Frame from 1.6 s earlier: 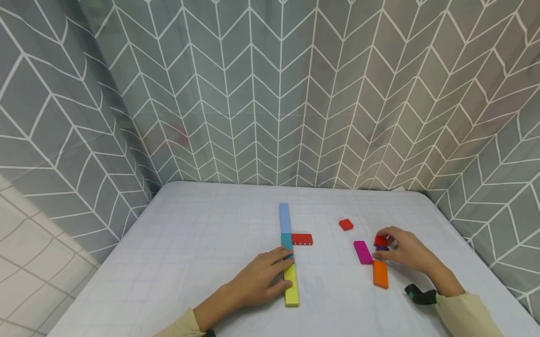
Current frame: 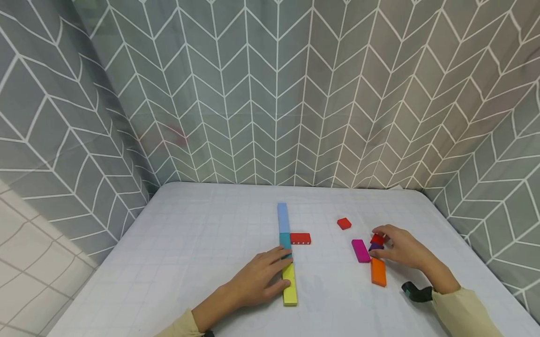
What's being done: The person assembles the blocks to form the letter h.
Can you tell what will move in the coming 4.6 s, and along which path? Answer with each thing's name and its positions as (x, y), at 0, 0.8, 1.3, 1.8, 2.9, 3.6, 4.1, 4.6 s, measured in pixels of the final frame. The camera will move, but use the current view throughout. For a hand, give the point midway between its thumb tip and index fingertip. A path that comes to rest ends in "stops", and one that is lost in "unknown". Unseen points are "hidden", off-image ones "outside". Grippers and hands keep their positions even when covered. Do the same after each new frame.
right hand: (371, 248) (371, 249) (372, 248) (370, 245) (369, 243) (370, 244) (368, 237) (349, 222)

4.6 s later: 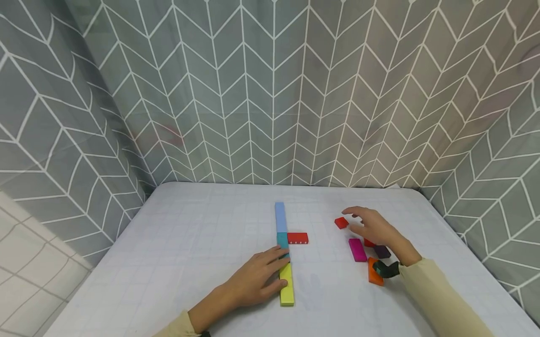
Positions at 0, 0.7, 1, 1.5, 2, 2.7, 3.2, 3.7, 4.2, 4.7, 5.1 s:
small red square block: (341, 223) (341, 222) (340, 223) (339, 223) (335, 225) (328, 229) (323, 232) (318, 235) (315, 236) stops
right hand: (346, 222) (339, 225) (339, 226) (338, 226) (334, 227) (326, 231) (320, 235) (316, 239) (312, 239) stops

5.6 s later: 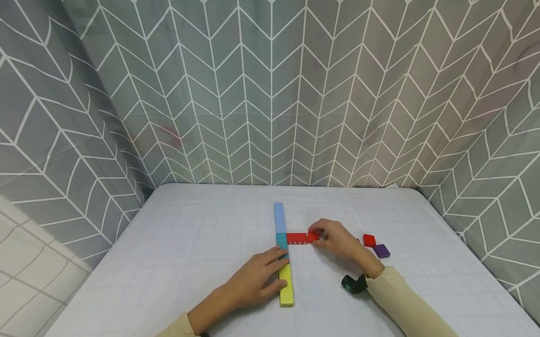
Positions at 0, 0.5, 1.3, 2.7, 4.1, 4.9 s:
small red square block: (369, 241) (369, 241) (369, 241) (369, 241) (368, 235) (364, 230)
right hand: (309, 240) (310, 240) (310, 241) (365, 235) (367, 240) (362, 234)

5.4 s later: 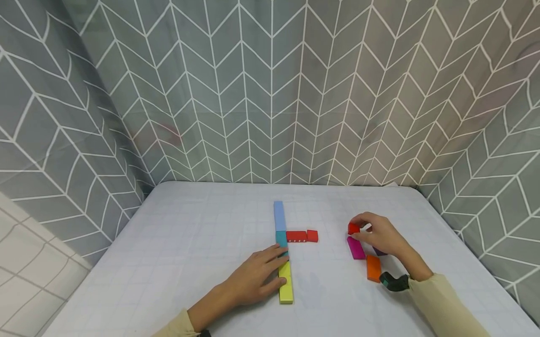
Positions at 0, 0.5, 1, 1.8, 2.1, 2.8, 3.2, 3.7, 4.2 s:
small red square block: (354, 228) (342, 229) (331, 230) (323, 235) stops
right hand: (352, 232) (341, 232) (330, 233) (321, 238) (320, 238) (325, 235) (338, 228) (348, 232) (360, 231)

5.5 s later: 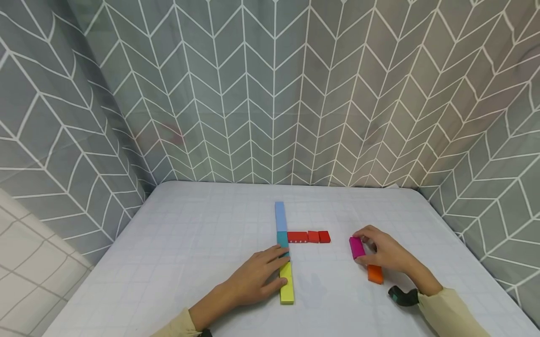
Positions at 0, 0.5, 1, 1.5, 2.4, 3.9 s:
magenta rectangular block: (357, 247) (350, 248) (345, 250) (341, 252) (336, 253) (329, 250)
right hand: (354, 252) (348, 252) (343, 254) (339, 257) (332, 258) (329, 257)

